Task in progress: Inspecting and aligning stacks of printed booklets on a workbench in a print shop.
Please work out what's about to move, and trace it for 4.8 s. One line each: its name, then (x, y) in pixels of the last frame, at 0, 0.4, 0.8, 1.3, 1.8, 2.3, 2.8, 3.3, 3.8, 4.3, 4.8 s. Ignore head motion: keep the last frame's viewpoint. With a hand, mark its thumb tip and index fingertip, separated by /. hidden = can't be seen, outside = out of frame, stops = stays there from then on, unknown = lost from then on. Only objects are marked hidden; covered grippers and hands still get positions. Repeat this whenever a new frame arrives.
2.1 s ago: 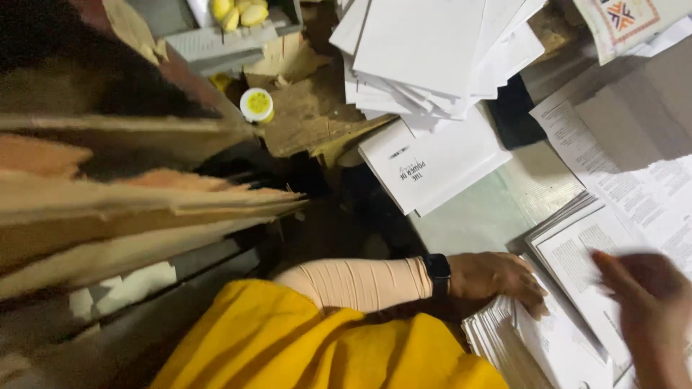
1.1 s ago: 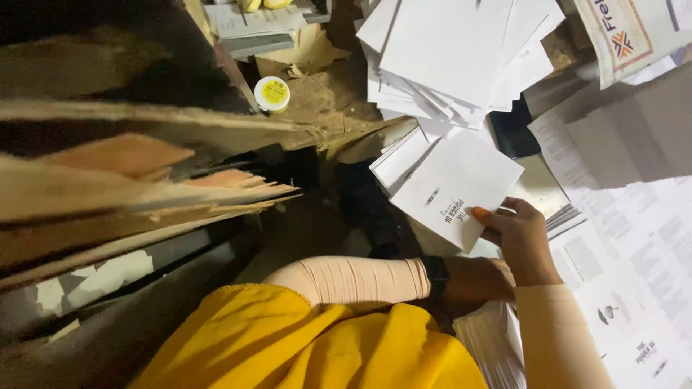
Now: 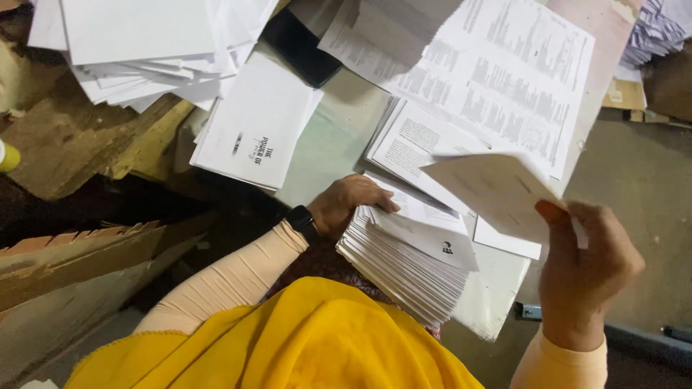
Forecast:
folded white title booklet: (500, 194) (525, 201) (575, 175) (528, 157) (447, 152) (435, 144) (426, 154) (428, 153) (429, 152) (420, 170) hidden
thick stack of folded booklets: (409, 254) (409, 254) (409, 252) (408, 246) (401, 253) (402, 252) (406, 247) (408, 246) (410, 248) (435, 228) (439, 196)
thinner stack of folded booklets: (422, 151) (422, 151) (422, 151) (422, 151) (422, 151) (422, 151) (422, 151) (425, 150) (427, 148) (437, 150) (445, 145)
left hand: (383, 223)/(393, 212) (384, 224)/(398, 211) (387, 225)/(395, 211) (383, 229)/(394, 211) (385, 232)/(391, 211) (386, 234)/(392, 211) (386, 230)/(390, 209) (385, 230)/(389, 209) (385, 228)/(391, 208) (384, 195)/(391, 180) (405, 188)/(395, 128)
right hand: (541, 198)/(554, 210) (577, 204)/(578, 207) (604, 189)/(614, 196) (566, 161)/(576, 165) (424, 168)/(422, 170) (405, 180)/(408, 172) (437, 164)/(460, 127) (433, 168)/(458, 122) (437, 165)/(472, 122) (444, 180)/(474, 164) (461, 170)/(488, 167)

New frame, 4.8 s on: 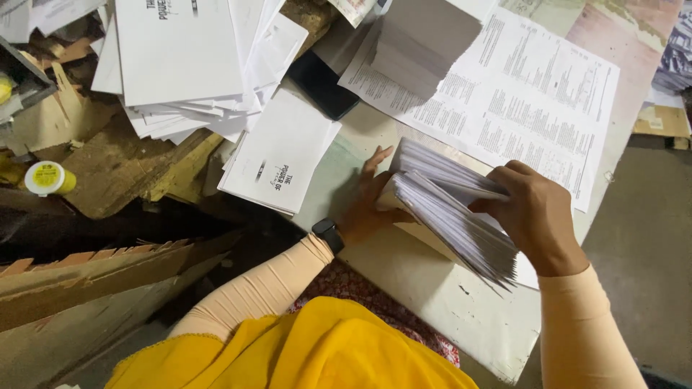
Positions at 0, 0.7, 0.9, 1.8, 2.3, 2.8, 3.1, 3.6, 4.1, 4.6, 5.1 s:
thick stack of folded booklets: (449, 227) (463, 200) (460, 192) (477, 197) (454, 202) (442, 220) (459, 210) (441, 212) (441, 219) (436, 208) (428, 204)
left hand: (415, 218)/(406, 160) (423, 205)/(418, 159) (432, 187)/(411, 149) (418, 214)/(405, 161) (413, 220)/(393, 149) (404, 237)/(388, 161) (413, 228)/(402, 158) (399, 238)/(391, 157) (403, 233)/(390, 158) (403, 235)/(391, 153) (407, 230)/(395, 147)
right hand: (471, 202)/(498, 200) (601, 230)/(521, 188) (524, 226)/(508, 192) (475, 245)/(530, 204) (467, 234)/(472, 223) (459, 260)/(480, 224) (466, 243)/(503, 203) (467, 269)/(556, 201) (382, 232)/(400, 175) (410, 187)/(414, 187) (449, 183)/(444, 185)

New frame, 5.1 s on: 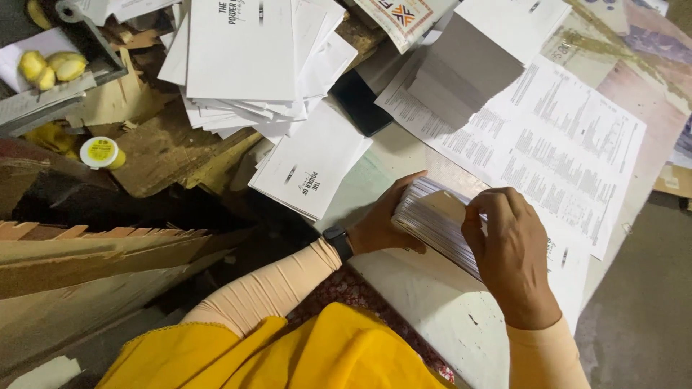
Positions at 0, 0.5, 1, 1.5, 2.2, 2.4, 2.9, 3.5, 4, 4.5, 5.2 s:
thick stack of folded booklets: (454, 229) (461, 234) (464, 235) (459, 241) (456, 247) (456, 247) (460, 247) (460, 245) (466, 249) (465, 241) (463, 239)
left hand: (430, 252)/(428, 171) (431, 251)/(428, 174) (420, 259)/(419, 170) (420, 247)/(412, 166) (400, 229)/(415, 174) (384, 218)/(415, 177) (388, 214)/(419, 172) (413, 220)/(425, 171) (418, 246)/(420, 194) (421, 259)/(417, 175) (424, 255)/(410, 168)
right hand: (477, 212)/(473, 213) (468, 212)/(468, 200) (513, 215)/(509, 208) (477, 245)/(466, 239) (469, 235)/(457, 226) (467, 234)/(456, 233) (462, 234)/(447, 232) (460, 246)/(468, 227) (553, 299)/(553, 234) (462, 283)/(482, 257) (404, 264)/(471, 207)

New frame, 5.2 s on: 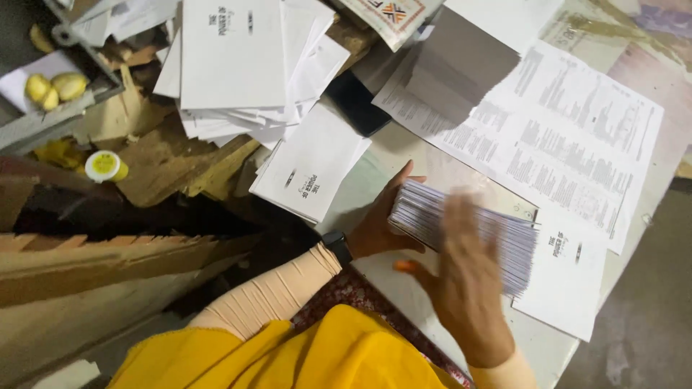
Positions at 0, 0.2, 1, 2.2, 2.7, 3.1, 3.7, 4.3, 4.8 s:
thick stack of folded booklets: (463, 236) (463, 236) (467, 234) (452, 227) (444, 223) (446, 228) (464, 236) (469, 229) (466, 226)
left hand: (424, 253)/(407, 166) (423, 251)/(408, 167) (425, 236)/(408, 166) (421, 236)/(416, 191) (395, 225)/(398, 187) (397, 231)/(395, 198) (431, 237)/(427, 190) (443, 228)/(424, 191) (430, 230)/(417, 184)
right hand: (401, 263)/(466, 202) (386, 255)/(439, 189) (381, 246)/(431, 168) (432, 250)/(462, 219) (430, 254)/(460, 205) (432, 252)/(458, 228) (486, 295)/(532, 206) (478, 249)/(511, 221) (473, 281)/(560, 209)

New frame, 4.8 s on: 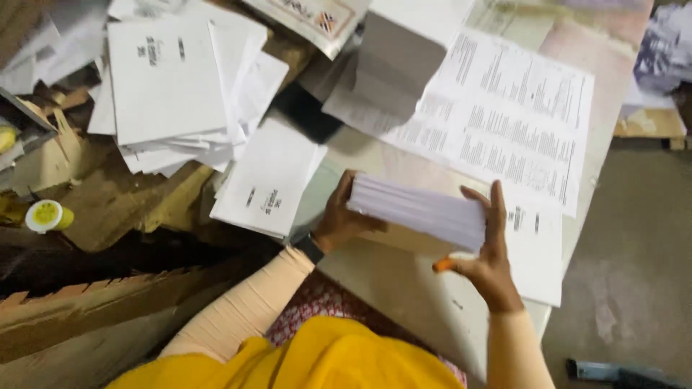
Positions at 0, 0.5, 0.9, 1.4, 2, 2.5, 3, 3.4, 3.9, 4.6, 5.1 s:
thick stack of folded booklets: (417, 214) (413, 210) (428, 216) (439, 225) (441, 228) (432, 221) (427, 212) (431, 219) (434, 222) (438, 214) (431, 214)
left hand: (385, 223)/(366, 181) (382, 228)/(362, 173) (394, 252)/(363, 179) (404, 243)/(395, 196) (409, 242)/(401, 207) (398, 246)/(387, 193) (394, 252)/(386, 190) (397, 252)/(386, 190) (396, 250)/(386, 194) (406, 237)/(392, 197) (401, 242)/(390, 199)
right hand: (429, 265)/(495, 183) (396, 239)/(416, 197) (425, 236)/(457, 214) (426, 253)/(443, 231) (420, 249)/(435, 242) (436, 273)/(463, 228) (379, 252)/(437, 172) (358, 252)/(389, 174) (420, 279)/(476, 217) (409, 247)/(431, 229) (422, 246)/(432, 233)

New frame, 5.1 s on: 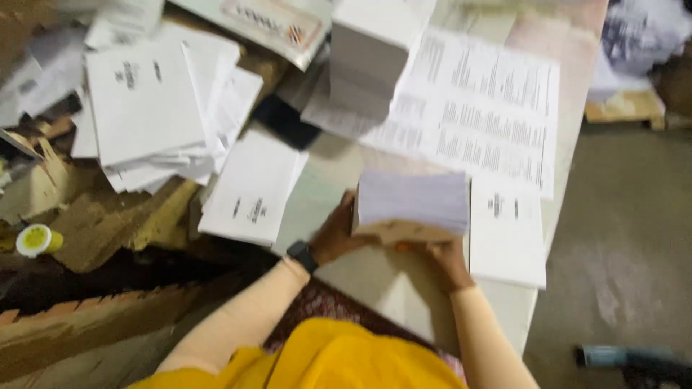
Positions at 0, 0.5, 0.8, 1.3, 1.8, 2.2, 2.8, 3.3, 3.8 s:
thick stack of folded booklets: (411, 205) (412, 211) (414, 210) (416, 207) (402, 225) (400, 227) (413, 228) (420, 226) (425, 220)
left hand: (384, 235)/(370, 195) (389, 225)/(371, 190) (387, 224)/(370, 187) (398, 224)/(371, 188) (388, 170)/(368, 175) (372, 158)/(367, 178) (379, 185)/(374, 199) (385, 218)/(366, 224) (398, 249)/(375, 223)
right hand: (405, 237)/(415, 224) (393, 227)/(414, 206) (402, 233)/(416, 213) (403, 222)/(423, 203) (389, 229)/(412, 217) (381, 238)/(416, 224) (395, 234)/(431, 224) (403, 229)/(438, 222) (409, 236)/(439, 220)

